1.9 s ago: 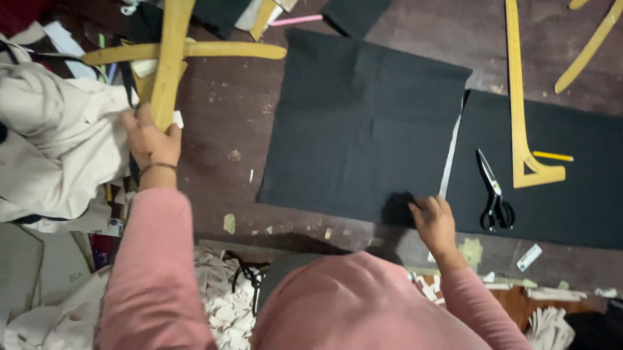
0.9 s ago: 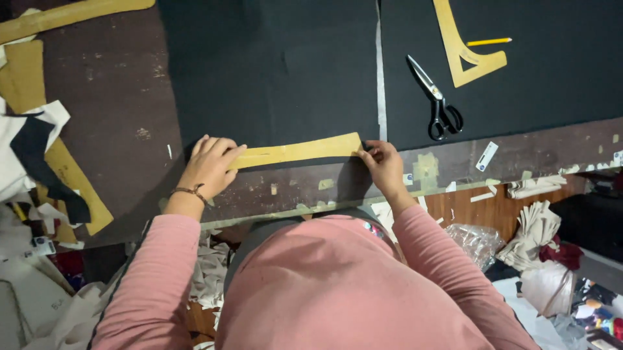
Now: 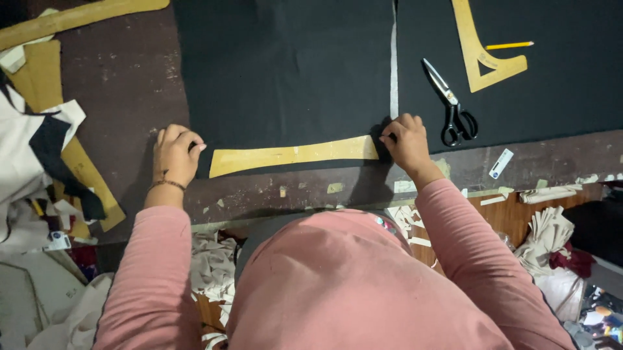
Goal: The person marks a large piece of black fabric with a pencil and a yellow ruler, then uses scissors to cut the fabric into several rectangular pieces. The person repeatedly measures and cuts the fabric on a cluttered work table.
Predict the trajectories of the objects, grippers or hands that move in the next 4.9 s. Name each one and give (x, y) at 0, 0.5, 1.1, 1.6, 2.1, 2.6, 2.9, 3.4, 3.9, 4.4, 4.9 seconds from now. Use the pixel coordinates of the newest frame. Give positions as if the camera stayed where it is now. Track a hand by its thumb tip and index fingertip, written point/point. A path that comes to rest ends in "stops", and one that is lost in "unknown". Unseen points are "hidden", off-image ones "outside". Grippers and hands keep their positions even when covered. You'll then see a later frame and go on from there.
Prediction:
black-handled scissors: (453, 103) (453, 103) (453, 103) (453, 103) (453, 103) (453, 103) (453, 103) (452, 107) (447, 103) (443, 126) (432, 127)
left hand: (201, 147)/(198, 144) (199, 142)/(193, 135) (217, 164)/(209, 162) (214, 161)/(211, 156) (214, 160)/(210, 155) (214, 162)/(210, 156) (214, 163)/(210, 156) (298, 180)/(299, 162) (360, 170)/(349, 153) (378, 154)/(327, 145) (376, 153)/(326, 145)
right hand: (383, 140)/(388, 135) (384, 136)/(391, 129) (374, 151)/(382, 153) (375, 150)/(383, 153) (375, 152)/(382, 152) (375, 151)/(381, 152) (375, 152)/(381, 152) (448, 142)/(460, 129) (457, 137)/(465, 119) (468, 143)/(465, 134) (454, 141)/(458, 131)

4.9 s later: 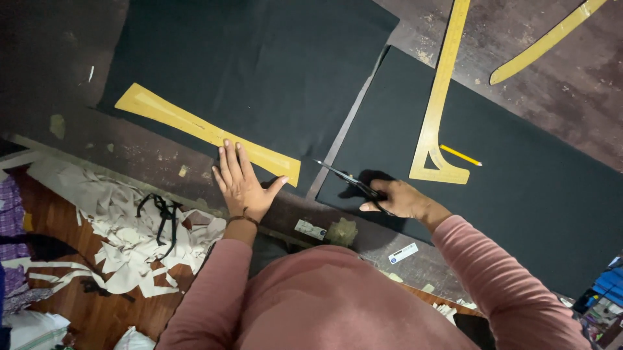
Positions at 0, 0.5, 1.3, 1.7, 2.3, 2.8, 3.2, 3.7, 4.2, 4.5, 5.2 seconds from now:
black-handled scissors: (356, 184) (343, 176) (305, 161) (294, 155) (268, 143) (255, 134) (240, 126) (225, 119) (183, 102) (165, 94) (146, 81)
left hand: (286, 179)/(239, 144) (286, 179)/(239, 145) (284, 181)/(237, 146) (284, 180)/(236, 145) (281, 177)/(231, 142) (216, 140)/(169, 111) (210, 136)/(165, 109) (208, 135)/(161, 107) (206, 135)/(160, 108) (205, 133)/(159, 108) (195, 132)/(163, 113)
right hand: (362, 208)/(375, 200) (346, 202)/(365, 192) (308, 188)/(331, 180) (297, 179)/(320, 170) (272, 171)/(299, 161) (260, 162)/(287, 154) (239, 153)/(269, 146) (233, 145)/(248, 136) (210, 127)/(211, 123) (191, 120)/(198, 116) (167, 109)/(178, 106)

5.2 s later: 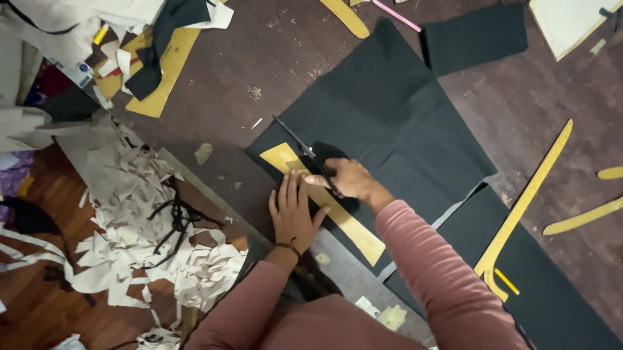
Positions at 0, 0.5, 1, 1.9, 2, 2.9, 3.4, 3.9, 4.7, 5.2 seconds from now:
black-handled scissors: (311, 156) (327, 188) (205, 248) (156, 190) (158, 187) (170, 185) (172, 191) (182, 194) (207, 203) (221, 213)
left hand: (329, 206)/(305, 180) (238, 160)/(254, 153) (217, 177)/(229, 181) (221, 173)/(227, 186) (219, 173)/(224, 185) (225, 191)/(239, 198) (223, 200)/(252, 208) (223, 197)/(253, 206) stops
right hand: (319, 183)/(322, 180) (307, 210)/(311, 219) (182, 261)/(167, 264) (133, 195)/(124, 173) (136, 192)/(129, 170) (149, 192)/(142, 164) (149, 202)/(143, 173) (161, 201)/(150, 177) (192, 216)/(182, 186) (210, 221)/(196, 199)

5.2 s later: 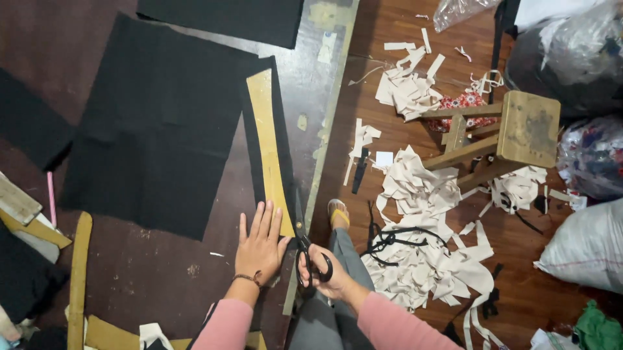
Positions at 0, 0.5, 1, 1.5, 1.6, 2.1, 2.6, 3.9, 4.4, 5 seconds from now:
yellow collar pattern template: (270, 156) (270, 156) (270, 156) (270, 156) (270, 156) (270, 156) (270, 156) (231, 188) (131, 298) (131, 298)
black-handled scissors: (302, 235) (301, 212) (310, 204) (307, 181) (306, 169) (302, 142) (296, 93) (310, 24) (269, 26) (269, 26)
narrow black fabric strip: (272, 156) (272, 156) (272, 156) (272, 156) (272, 156) (272, 156) (272, 156) (272, 156) (263, 183) (276, 171)
left hand: (289, 236)/(280, 208) (281, 188)/(275, 167) (292, 180)/(283, 154) (290, 179)/(281, 153) (291, 178)/(281, 153) (292, 175)/(282, 150) (290, 173)/(282, 148) (243, 226)/(237, 205) (242, 279)/(226, 287) (199, 276)/(181, 294)
right hand: (311, 241)/(302, 262) (310, 232)/(304, 250) (322, 230)/(306, 251) (320, 211)/(303, 232) (321, 205)/(303, 226) (313, 179)/(300, 202) (314, 141)/(296, 165) (319, 74)/(340, 69) (274, 80)/(281, 67) (282, 81)/(280, 72)

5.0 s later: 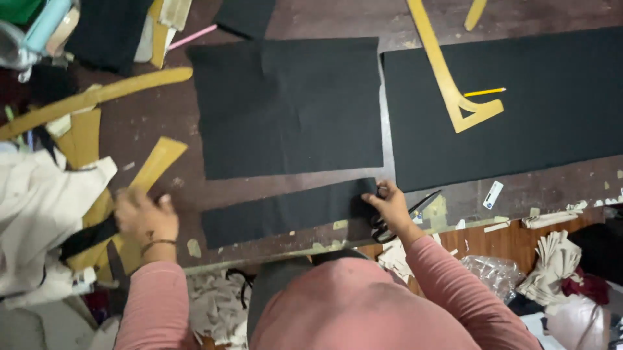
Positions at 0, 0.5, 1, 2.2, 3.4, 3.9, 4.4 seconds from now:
squarish black fabric panel: (290, 107) (290, 107) (290, 107) (289, 106) hidden (286, 112) (291, 135)
narrow black fabric strip: (290, 211) (300, 193) (294, 156) (297, 159) hidden (295, 170) (300, 198)
left hand: (175, 194)/(152, 184) (209, 206)/(201, 202) (212, 149)/(203, 137) (210, 164)/(199, 159) unknown
right hand: (367, 194)/(374, 186) (376, 191)/(378, 186) (378, 147)/(383, 143) (383, 155)/(389, 150) unknown

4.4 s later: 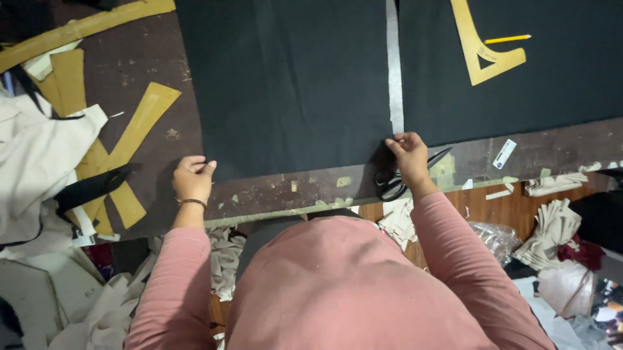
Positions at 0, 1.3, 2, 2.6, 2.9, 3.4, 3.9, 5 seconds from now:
black-handled scissors: (404, 177) (406, 181) (459, 130) (450, 110) (437, 109) (422, 111) (392, 117) (341, 123)
left hand: (214, 163)/(204, 160) (214, 171)/(207, 170) (365, 177)/(361, 151) (361, 177)/(362, 151) (360, 178)/(363, 151) (359, 179)/(355, 149) (359, 180)/(350, 151) (314, 155)/(266, 150)
right hand: (389, 141)/(396, 137) (399, 183)/(411, 189) (458, 161)/(460, 152) (446, 141)/(450, 129) (437, 143)/(443, 129) (422, 143)/(430, 129) (399, 146)/(406, 132) (364, 151)/(375, 133)

